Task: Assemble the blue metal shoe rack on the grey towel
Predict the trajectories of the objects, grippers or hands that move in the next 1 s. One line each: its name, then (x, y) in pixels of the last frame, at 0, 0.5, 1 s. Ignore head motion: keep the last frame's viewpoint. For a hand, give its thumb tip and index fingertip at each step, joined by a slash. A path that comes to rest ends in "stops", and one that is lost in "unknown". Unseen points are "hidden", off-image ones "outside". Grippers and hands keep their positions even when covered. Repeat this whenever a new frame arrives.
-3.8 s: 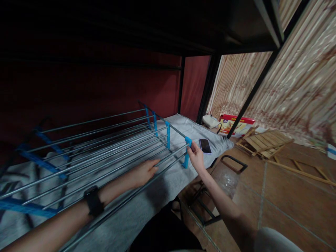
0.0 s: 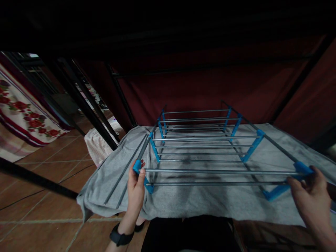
left hand: (144, 170)/(139, 161) (139, 135)/(142, 136) (155, 132)/(156, 135)
right hand: (286, 177)/(311, 168) (249, 138)/(240, 127) (159, 142)/(155, 137)

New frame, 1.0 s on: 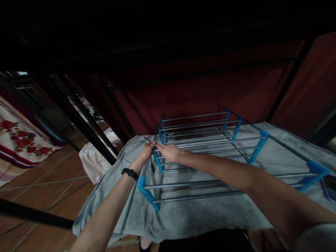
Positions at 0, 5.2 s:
left hand: (157, 142)/(158, 145) (146, 192)/(147, 186)
right hand: (162, 152)/(157, 147) (321, 203)/(315, 192)

